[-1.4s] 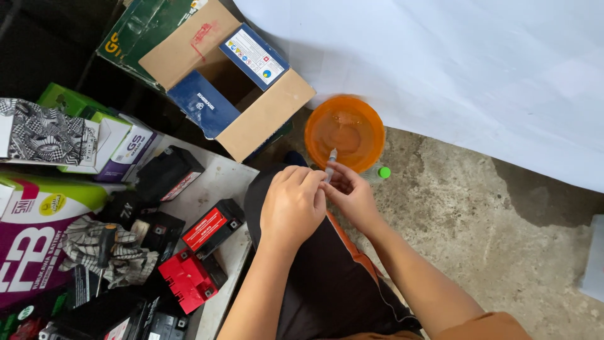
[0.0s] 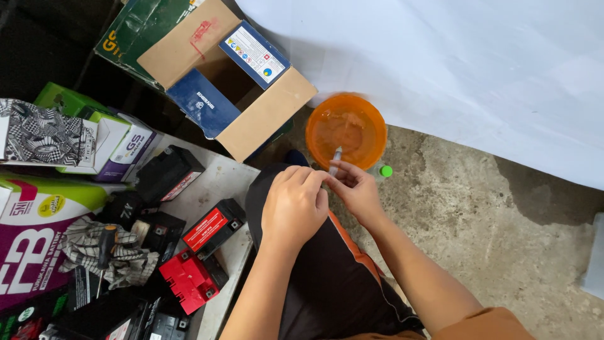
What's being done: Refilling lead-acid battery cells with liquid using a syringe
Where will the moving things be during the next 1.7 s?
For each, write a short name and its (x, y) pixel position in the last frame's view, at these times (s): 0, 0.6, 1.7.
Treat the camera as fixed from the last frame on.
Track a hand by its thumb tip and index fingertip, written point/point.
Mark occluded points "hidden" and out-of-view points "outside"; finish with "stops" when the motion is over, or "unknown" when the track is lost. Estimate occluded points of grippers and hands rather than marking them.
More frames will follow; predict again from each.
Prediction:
clear plastic syringe: (335, 163) (334, 165) (270, 210)
left hand: (314, 186)/(328, 178) (313, 186)/(329, 178) (260, 339)/(255, 320)
right hand: (323, 178)/(331, 162) (325, 177)/(331, 165) (279, 250)/(271, 242)

